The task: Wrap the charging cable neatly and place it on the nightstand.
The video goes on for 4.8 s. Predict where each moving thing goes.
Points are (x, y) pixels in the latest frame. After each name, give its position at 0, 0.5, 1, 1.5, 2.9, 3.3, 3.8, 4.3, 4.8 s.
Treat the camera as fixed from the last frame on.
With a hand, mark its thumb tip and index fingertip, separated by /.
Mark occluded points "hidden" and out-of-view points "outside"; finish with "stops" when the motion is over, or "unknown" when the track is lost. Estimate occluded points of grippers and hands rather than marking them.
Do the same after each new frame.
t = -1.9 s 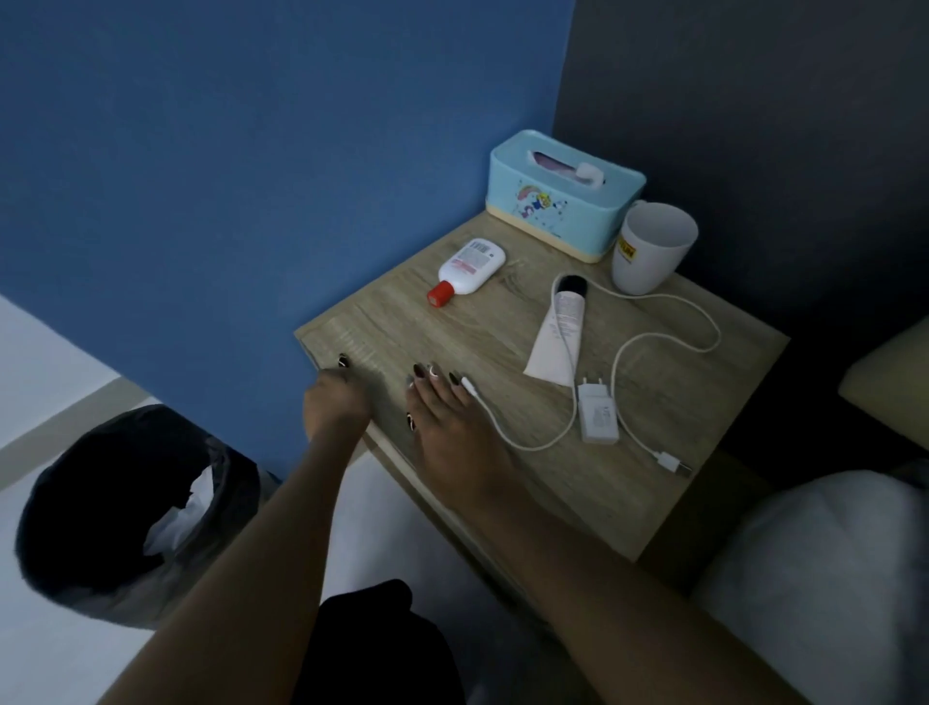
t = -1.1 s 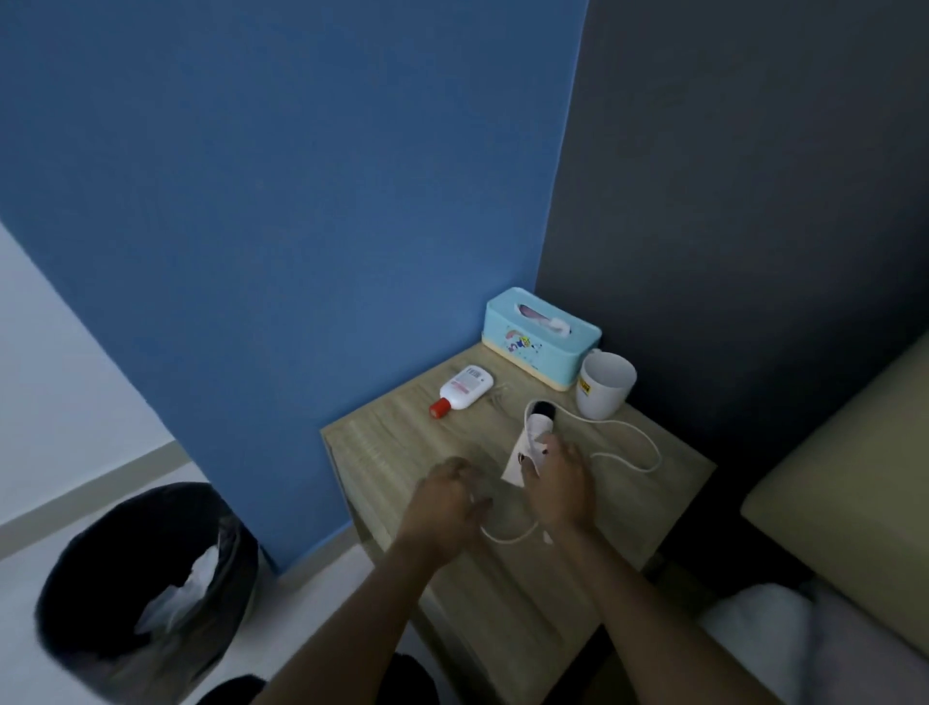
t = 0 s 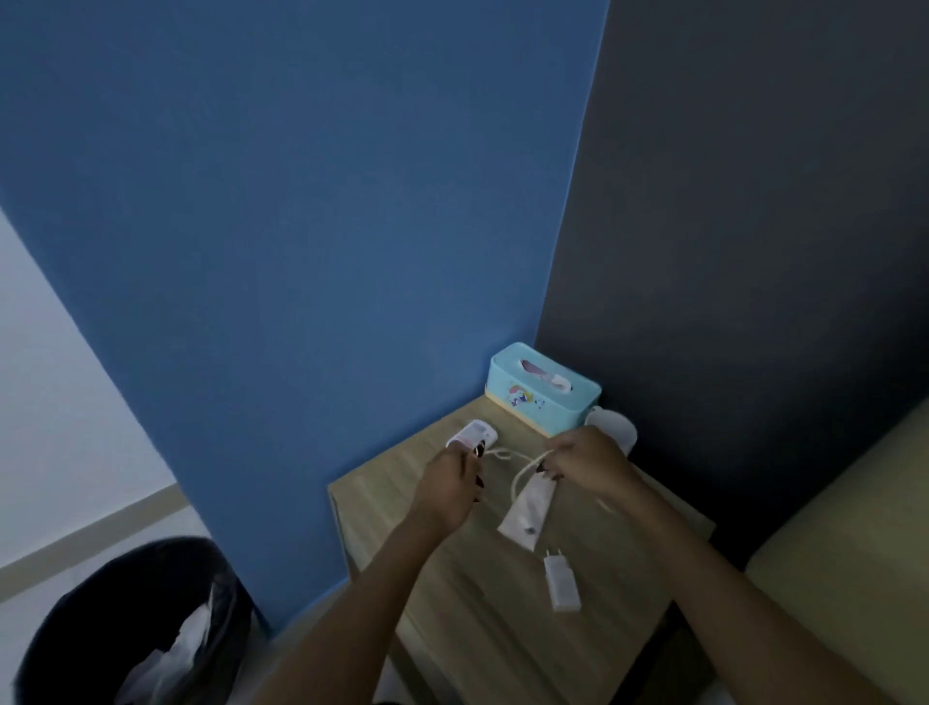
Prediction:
white charging cable: (520, 465) (507, 445) (541, 381) (480, 370) (417, 272) (432, 270) (317, 203) (449, 346) (367, 200)
left hand: (470, 453)/(478, 467) (524, 391)/(523, 427) (548, 172)/(592, 188) (473, 309)/(489, 333) (473, 259)/(450, 344) (486, 115)/(479, 169) (346, 213)/(349, 285) (518, 184)/(471, 243) (408, 198)/(406, 266)
right hand: (544, 462)/(548, 471) (573, 343)/(570, 361) (577, 317)/(566, 352) (552, 393)/(538, 414) (505, 256)/(494, 271) (440, 281)/(428, 309) (436, 283)/(413, 308) (438, 277)/(410, 301) (388, 358)/(364, 366)

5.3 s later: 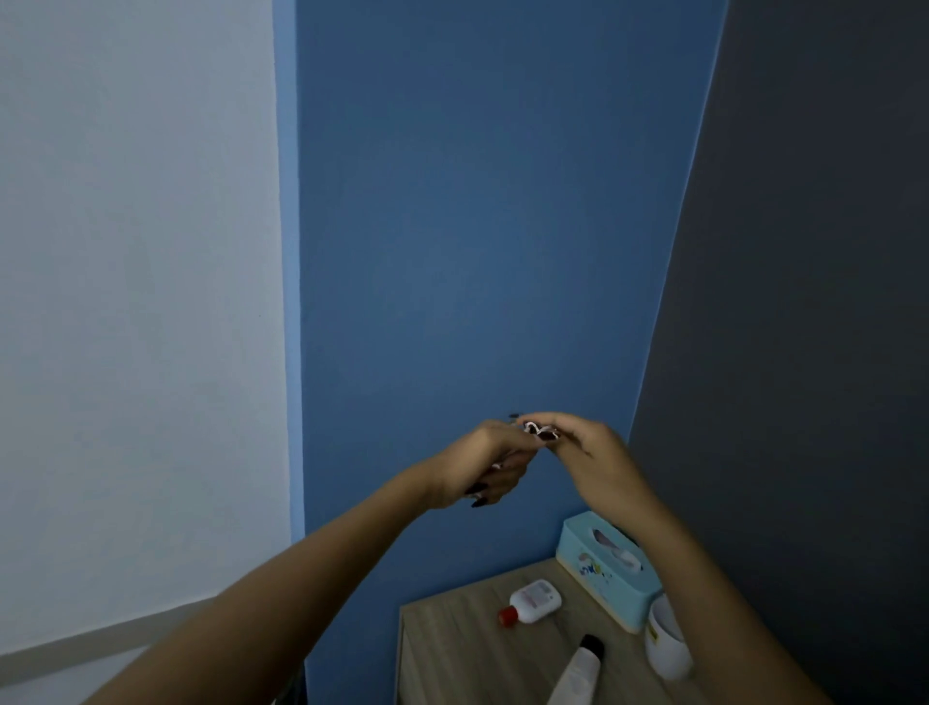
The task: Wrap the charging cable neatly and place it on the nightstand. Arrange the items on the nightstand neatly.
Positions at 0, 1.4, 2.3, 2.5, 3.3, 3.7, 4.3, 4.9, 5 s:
white charging cable: (515, 448) (527, 483) (550, 499) (566, 499) (584, 519) (677, 621) outside stops
left hand: (542, 441)/(503, 462) (534, 434)/(521, 459) (556, 437)/(547, 472) (567, 438)/(557, 475) (560, 466)/(561, 488) (615, 679)/(625, 658) outside outside outside
right hand: (541, 433)/(512, 423) (547, 457)/(528, 459) (575, 474)/(567, 457) (596, 477)/(588, 473) (607, 519)/(606, 510) (702, 637)/(706, 628) outside outside outside

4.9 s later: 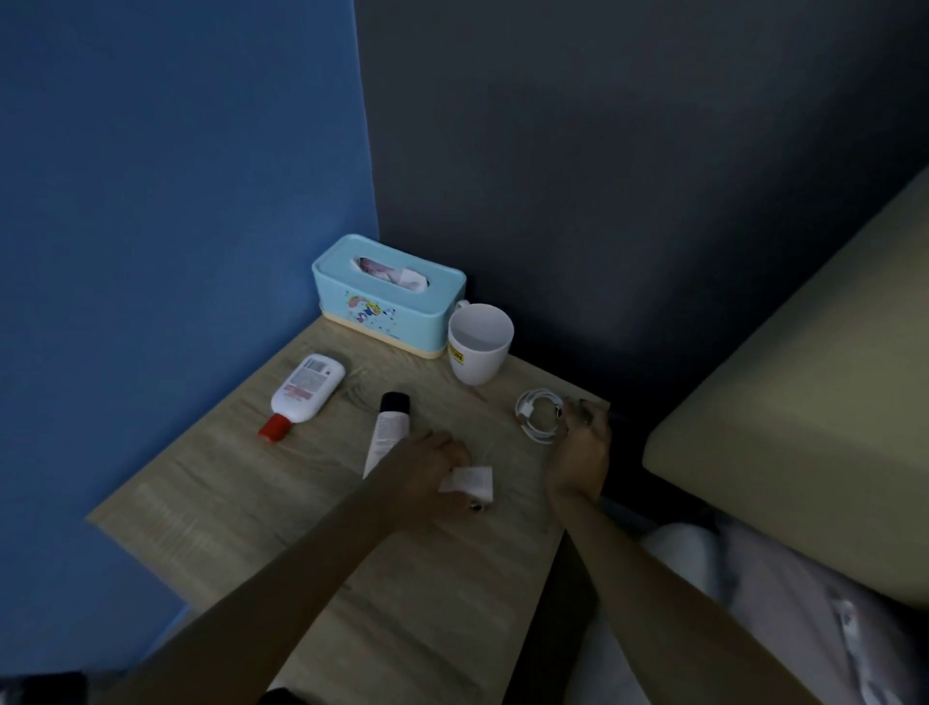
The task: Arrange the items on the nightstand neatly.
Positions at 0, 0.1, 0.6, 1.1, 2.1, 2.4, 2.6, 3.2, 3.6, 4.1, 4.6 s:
white charger plug: (470, 484) (477, 449) (493, 397) (503, 399) stops
white bottle with red cap: (305, 392) (305, 392) (305, 392) (305, 392) (305, 392) (305, 392) (312, 382) (315, 357) (328, 348) (338, 341) (344, 327)
pale pink tube with black cap: (386, 438) (386, 438) (386, 438) (386, 438) (386, 438) (386, 438) (383, 463) (373, 423) (371, 336) (384, 334) (381, 320)
left hand: (471, 492)/(470, 461) (480, 459)/(470, 430) (510, 398)/(481, 381) (509, 405)/(493, 382) (421, 425)/(409, 399) (307, 408)/(286, 368) (329, 417)/(282, 366) (288, 364)/(282, 357) (326, 331)/(321, 311) (324, 364)/(319, 334) (317, 348)/(330, 323)
right hand: (565, 423)/(567, 404) (564, 424)/(567, 403) (563, 420)/(569, 403) (568, 431)/(573, 403) (527, 437)/(542, 402) (400, 445)/(376, 404) (382, 455)/(348, 428) (372, 436)/(370, 387) (375, 359)/(377, 337) (379, 362)/(385, 340) (381, 360)/(383, 325)

